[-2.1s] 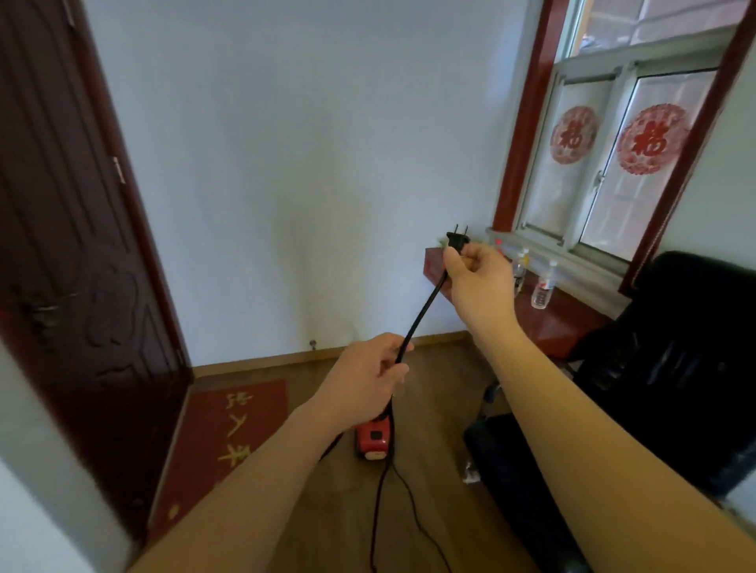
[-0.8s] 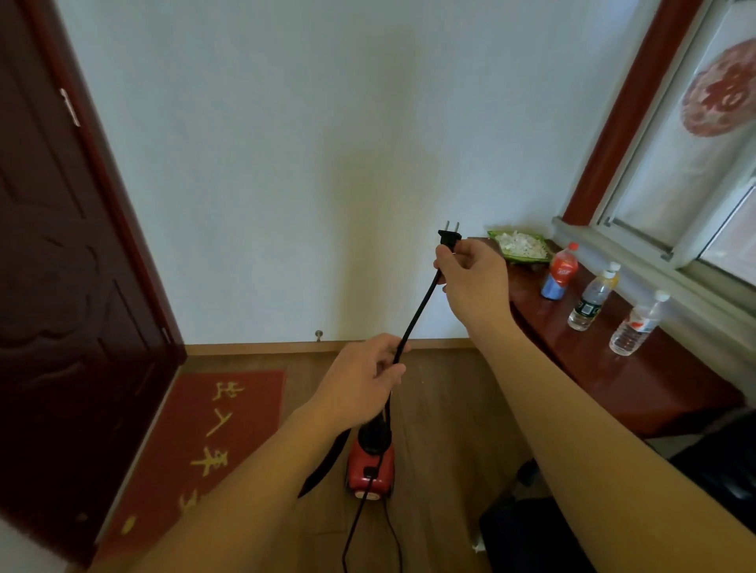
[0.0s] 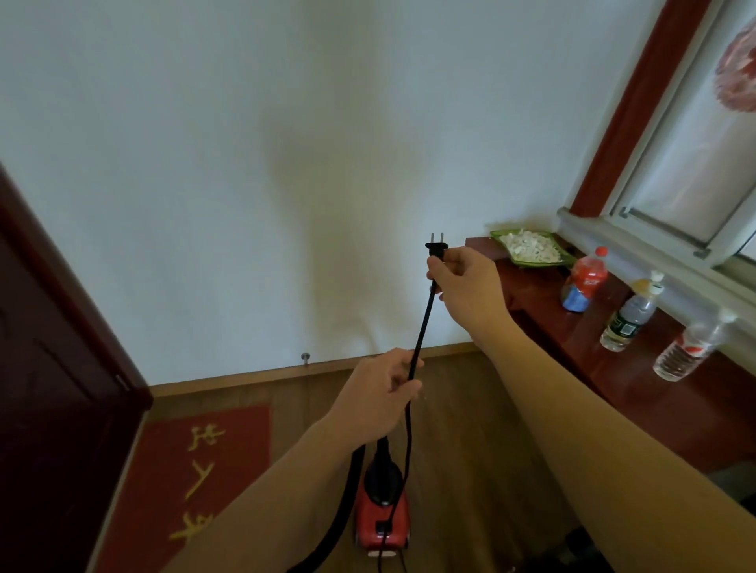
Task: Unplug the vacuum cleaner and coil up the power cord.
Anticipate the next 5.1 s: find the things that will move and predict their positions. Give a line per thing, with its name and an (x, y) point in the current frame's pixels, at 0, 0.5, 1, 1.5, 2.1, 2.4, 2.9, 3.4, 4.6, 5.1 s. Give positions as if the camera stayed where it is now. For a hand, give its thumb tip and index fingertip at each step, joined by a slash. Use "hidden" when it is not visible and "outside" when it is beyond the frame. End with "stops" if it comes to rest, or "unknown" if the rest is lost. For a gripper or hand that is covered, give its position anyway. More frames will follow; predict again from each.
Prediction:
black power cord with plug: (437, 249) (428, 258) (417, 317) (406, 364) (390, 408) (386, 421) (383, 439) (379, 451) stops
left hand: (417, 377)/(421, 359) (439, 354)/(438, 340) (437, 397)/(437, 388) (416, 436)/(415, 429) (395, 467)/(395, 464) (392, 478)/(393, 478) (390, 492)/(392, 486) (387, 505)/(388, 504) (387, 500)/(385, 504) (386, 501)/(383, 493)
right hand: (431, 257)/(430, 263) (427, 264)/(424, 265) (416, 321)/(414, 323) (405, 367)/(403, 367) (389, 410)/(388, 411) (386, 425)/(385, 427) (382, 443)/(383, 447) (379, 453)/(378, 455) (382, 464)/(383, 470) (382, 463)/(379, 475)

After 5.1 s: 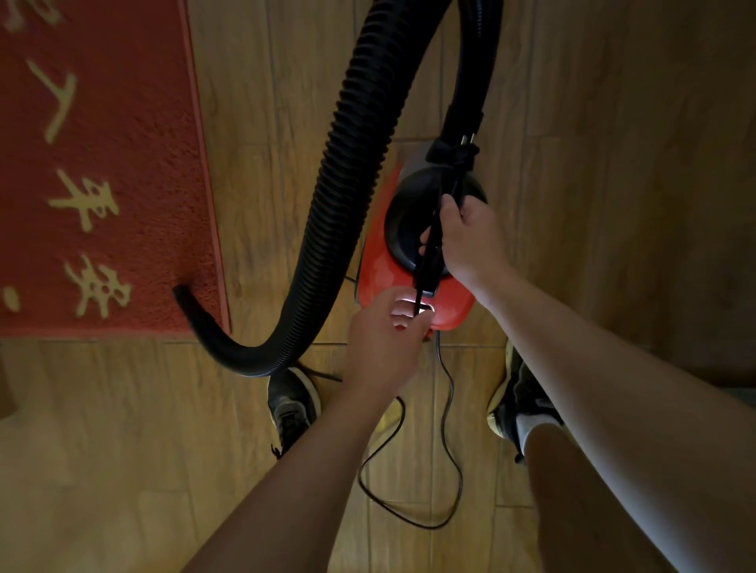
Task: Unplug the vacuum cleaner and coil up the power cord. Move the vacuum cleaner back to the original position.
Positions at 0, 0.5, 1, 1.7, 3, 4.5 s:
left hand: (430, 308)/(427, 295) (445, 317)/(433, 277) (371, 232)/(319, 153) (381, 233)/(363, 227) unknown

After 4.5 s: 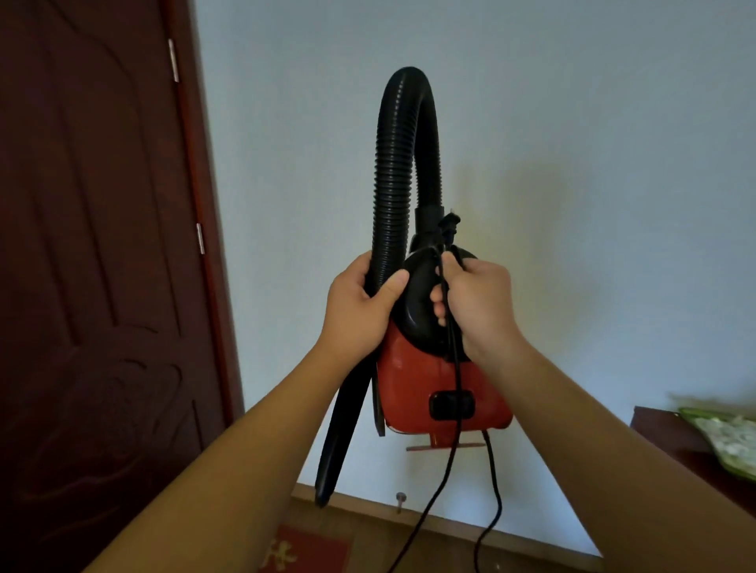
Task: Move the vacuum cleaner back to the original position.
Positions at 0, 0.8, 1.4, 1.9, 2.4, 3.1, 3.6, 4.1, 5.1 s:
red and black vacuum cleaner with hose: (435, 348) (446, 307) (355, 347) hidden hidden hidden hidden hidden hidden
black power cord with plug: (449, 226) (454, 177) (332, 177) hidden hidden hidden hidden hidden hidden
left hand: (401, 270)/(402, 265) (407, 226)/(407, 228) (277, 251)/(281, 247) unknown
right hand: (446, 254)/(433, 277) (452, 212)/(435, 236) (339, 226)/(327, 258) unknown

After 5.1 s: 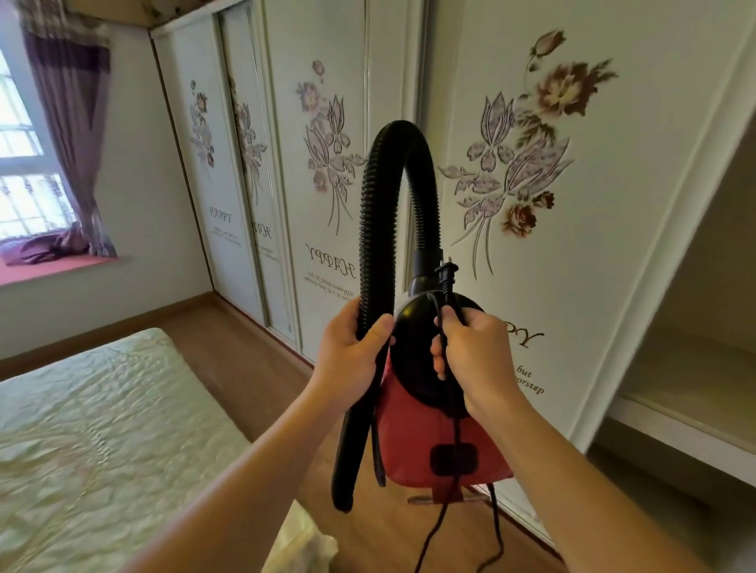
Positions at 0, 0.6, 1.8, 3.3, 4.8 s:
red and black vacuum cleaner with hose: (437, 399) (401, 318) (340, 240) (225, 220) (184, 208)
black power cord with plug: (446, 273) (401, 245) (322, 199) (211, 196) (179, 190)
left hand: (385, 315)/(390, 316) (370, 263)/(372, 263) (312, 213)/(310, 218) (202, 206)/(204, 204) (169, 198)/(170, 197)
right hand: (446, 308)/(429, 324) (404, 264)/(396, 278) (327, 212)/(325, 220) (216, 204)/(216, 212) (183, 196)/(182, 202)

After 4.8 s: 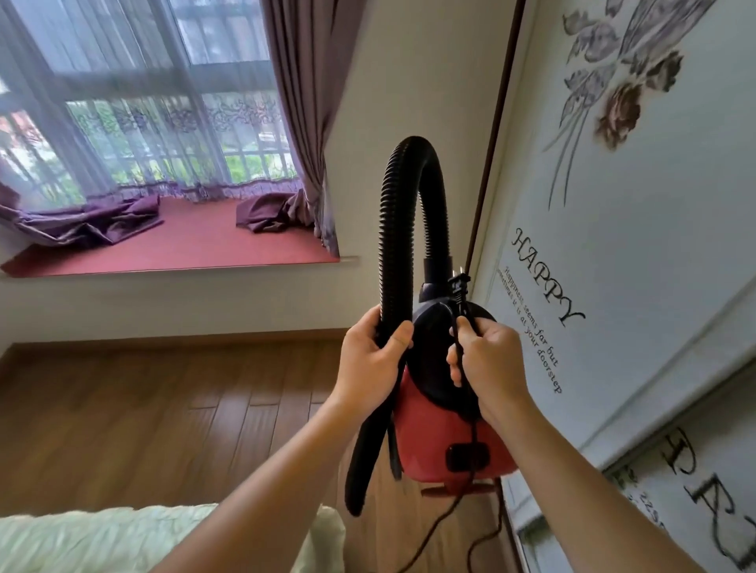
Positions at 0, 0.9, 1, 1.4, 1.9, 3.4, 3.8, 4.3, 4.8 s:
red and black vacuum cleaner with hose: (444, 399) (448, 334) (445, 331) (437, 332) (436, 348) (434, 361) stops
black power cord with plug: (459, 284) (453, 284) (449, 287) (441, 301) (440, 322) (439, 338) stops
left hand: (406, 325)/(409, 327) (427, 303)/(430, 302) (425, 305)/(428, 304) (423, 314)/(425, 315) (424, 328)/(426, 331) (424, 350)/(426, 348) (424, 350)/(425, 349) (425, 349)/(424, 349) (419, 346)/(415, 347)
right hand: (461, 320)/(449, 343) (455, 303)/(448, 311) (452, 305)/(445, 312) (443, 317)/(440, 323) (441, 335)/(438, 342) (441, 351)/(437, 353) (441, 351)/(438, 355) (441, 351)/(444, 351) (437, 351)/(441, 347)

